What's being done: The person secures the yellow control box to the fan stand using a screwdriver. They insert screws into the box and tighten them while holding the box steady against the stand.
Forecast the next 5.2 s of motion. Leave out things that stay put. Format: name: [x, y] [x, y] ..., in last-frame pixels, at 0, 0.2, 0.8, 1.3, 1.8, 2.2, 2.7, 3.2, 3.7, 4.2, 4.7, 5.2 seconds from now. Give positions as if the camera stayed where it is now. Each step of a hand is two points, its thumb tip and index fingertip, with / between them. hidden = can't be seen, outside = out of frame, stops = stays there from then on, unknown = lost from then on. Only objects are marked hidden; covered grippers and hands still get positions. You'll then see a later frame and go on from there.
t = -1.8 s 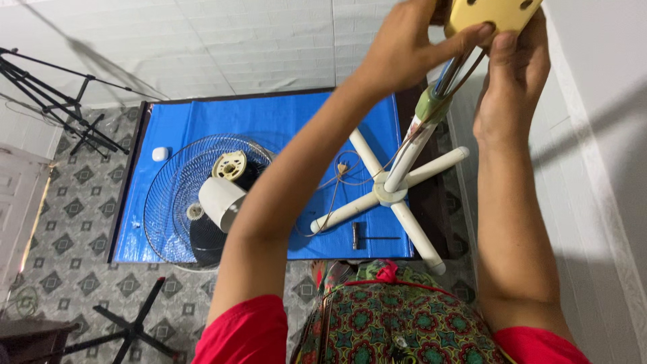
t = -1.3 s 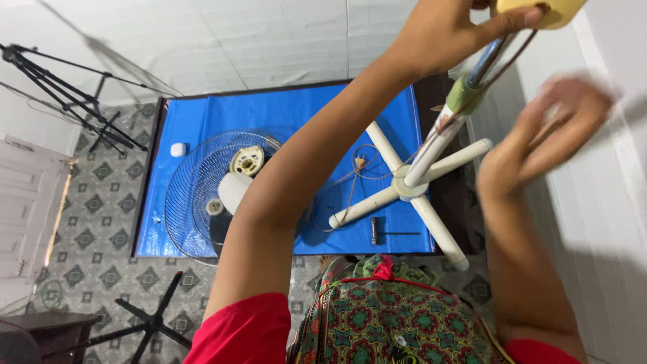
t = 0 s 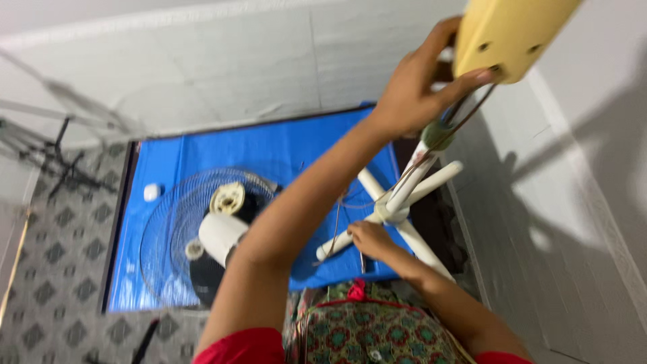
small silver screw: hidden hidden hidden hidden [528, 211] [537, 113] [558, 47] [557, 48] [561, 48] [567, 48] stops
left hand: [487, 80]/[472, 23] [494, 96]/[479, 29] [506, 84]/[498, 14] [509, 84]/[492, 29] [503, 79]/[485, 28] [495, 79]/[477, 30] [501, 77]/[485, 25] [503, 78]/[486, 26] [504, 80]/[487, 27] [504, 79]/[487, 24] [504, 80]/[488, 25] [508, 75]/[490, 23]
right hand: [354, 237]/[351, 234] [345, 232]/[343, 230] [299, 190]/[299, 186] [354, 194]/[355, 189] [526, 209]/[555, 205] [538, 117]/[547, 119] [551, 50]/[560, 59] [560, 50]/[565, 53] [563, 47]/[564, 51] [563, 52]/[576, 59] [566, 50]/[579, 71] [571, 47]/[588, 46]

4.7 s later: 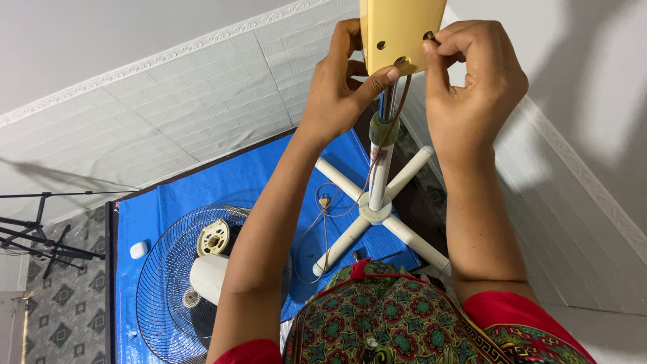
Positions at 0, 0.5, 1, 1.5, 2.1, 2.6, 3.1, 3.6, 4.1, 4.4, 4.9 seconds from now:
left hand: [398, 73]/[372, 28] [398, 69]/[371, 26] [398, 74]/[369, 26] [399, 72]/[372, 25] [398, 75]/[372, 28] [398, 71]/[370, 23] [398, 71]/[371, 23] [397, 69]/[374, 21] [393, 66]/[368, 24] [391, 68]/[368, 28] [390, 70]/[374, 43]
right hand: [431, 38]/[441, 55] [433, 35]/[441, 32] [435, 39]/[439, 43] [433, 40]/[440, 46] [434, 37]/[438, 44] [434, 38]/[440, 45] [433, 39]/[442, 44] [427, 29]/[449, 31] [420, 28]/[437, 33] [420, 32]/[436, 35] [429, 79]/[438, 82]

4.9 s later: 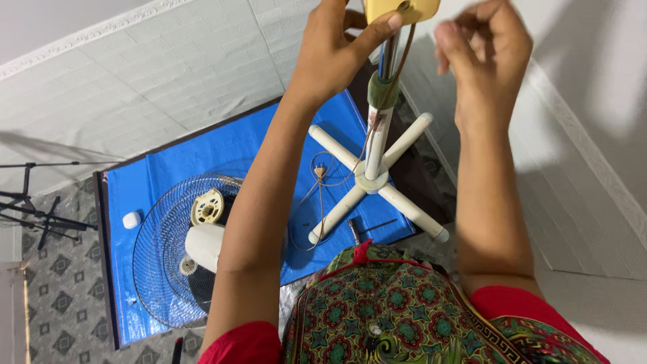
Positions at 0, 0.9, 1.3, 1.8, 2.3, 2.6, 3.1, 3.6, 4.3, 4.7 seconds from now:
black T-handle screwdriver: [363, 232] [363, 232] [374, 227] [442, 183] [589, 86] [529, 69] [508, 64] [503, 61] [521, 51] [503, 56]
left hand: [398, 20]/outside [405, 22]/outside [409, 21]/outside [410, 15]/outside [412, 11]/outside [410, 11]/outside [409, 13]/outside stops
right hand: [442, 32]/[452, 36] [351, 238]/[352, 231] [367, 240]/[363, 235] [484, 178]/[461, 140] [554, 101]/[569, 116] [501, 80]/[526, 97] [492, 73]/[514, 92] [487, 74]/[508, 92] [512, 55]/[529, 72] [490, 68]/[501, 86]

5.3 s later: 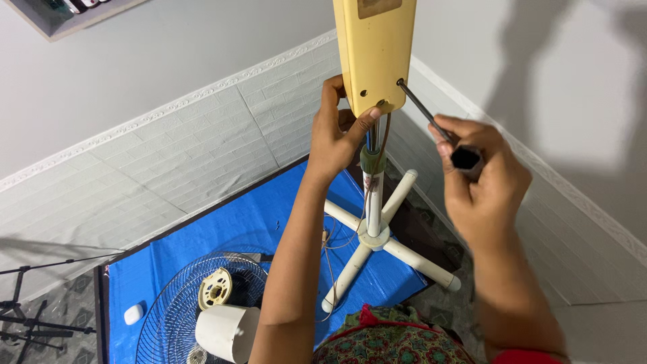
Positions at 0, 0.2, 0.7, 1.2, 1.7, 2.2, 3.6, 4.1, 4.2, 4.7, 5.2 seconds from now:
black T-handle screwdriver: [445, 136] [451, 133] [448, 123] [462, 127] [462, 143] [456, 143] [459, 144] [464, 147] [460, 149] [454, 147] [446, 136]
right hand: [437, 137]/[447, 143] [449, 136]/[457, 124] [437, 131]/[445, 114] [482, 127]/[478, 109] [443, 169]/[474, 113] [437, 168]/[452, 123] [464, 164]/[479, 130] [455, 154]/[534, 101] [455, 154]/[515, 106] [467, 164]/[474, 138] [449, 165]/[476, 141]

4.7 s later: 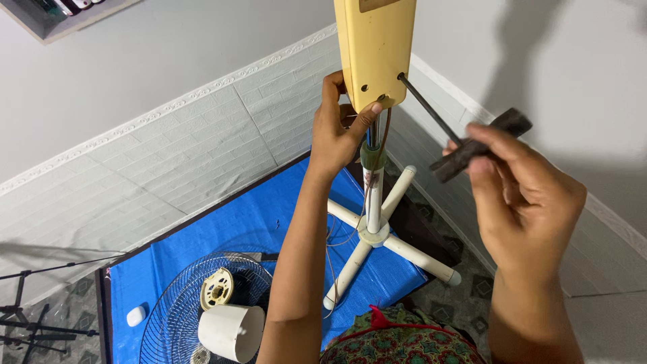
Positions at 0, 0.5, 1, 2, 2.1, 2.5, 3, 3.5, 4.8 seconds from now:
black T-handle screwdriver: [458, 141] [450, 130] [472, 132] [464, 138] [460, 140] [465, 126] [474, 128] [465, 127] [437, 110]
left hand: [380, 102]/[354, 76] [378, 101]/[352, 75] [381, 102]/[354, 75] [379, 102]/[353, 77] [380, 101]/[353, 76] [380, 102]/[353, 76] [379, 101]/[353, 76] [375, 99]/[350, 72] [363, 96]/[339, 69]
right hand: [472, 156]/[478, 131] [453, 159]/[480, 134] [469, 146]/[482, 112] [468, 140]/[501, 101] [468, 142]/[486, 114] [469, 143]/[485, 112] [459, 134]/[517, 106] [467, 153]/[476, 109] [448, 136]/[463, 101]

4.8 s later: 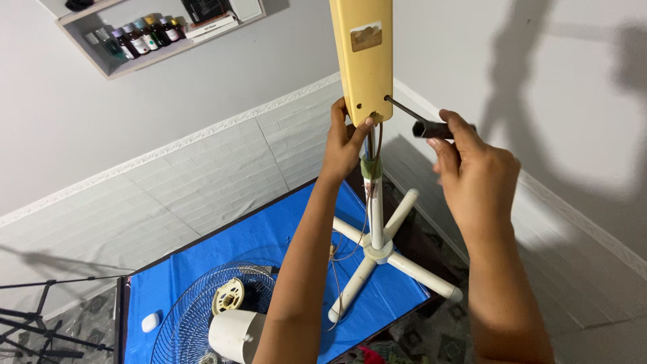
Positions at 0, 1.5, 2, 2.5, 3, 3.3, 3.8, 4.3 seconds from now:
black T-handle screwdriver: [423, 122] [428, 114] [441, 116] [436, 119] [436, 116] [420, 118] [429, 147] [438, 131]
right hand: [431, 141]/[441, 116] [432, 135]/[456, 104] [444, 122]/[441, 97] [436, 137]/[458, 121] [440, 113]/[450, 98] [450, 128]/[446, 129] [430, 149]/[432, 141] [443, 139]/[443, 137]

